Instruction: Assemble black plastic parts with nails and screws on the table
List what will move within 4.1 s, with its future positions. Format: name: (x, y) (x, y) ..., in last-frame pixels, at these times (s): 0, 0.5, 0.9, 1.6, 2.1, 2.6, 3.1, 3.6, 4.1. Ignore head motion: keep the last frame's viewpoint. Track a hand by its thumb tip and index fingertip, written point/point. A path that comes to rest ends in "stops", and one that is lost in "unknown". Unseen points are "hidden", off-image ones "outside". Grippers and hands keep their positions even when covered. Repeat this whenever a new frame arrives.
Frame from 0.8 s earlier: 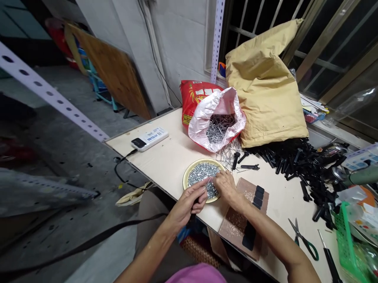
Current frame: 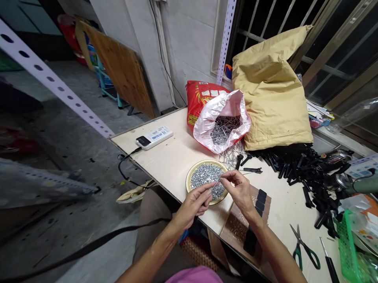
thin metal nail: (219, 180) (222, 184) (224, 186) (227, 198) (228, 198) (232, 202) (238, 201) (243, 200) (248, 200)
left hand: (214, 191)/(219, 183) (219, 193)/(223, 184) (221, 194)/(224, 182) (224, 202)/(229, 197) (227, 202)/(231, 198) (229, 206)/(233, 203) (234, 207)/(235, 206) (238, 208)/(237, 210) (254, 207)/(251, 205)
right hand: (221, 179)/(221, 177) (226, 182)/(226, 182) (229, 188)/(223, 190) (232, 196)/(225, 196) (234, 198)/(227, 197) (235, 203)/(229, 204) (237, 198)/(238, 205) (235, 199)/(239, 205) (254, 213)/(244, 207)

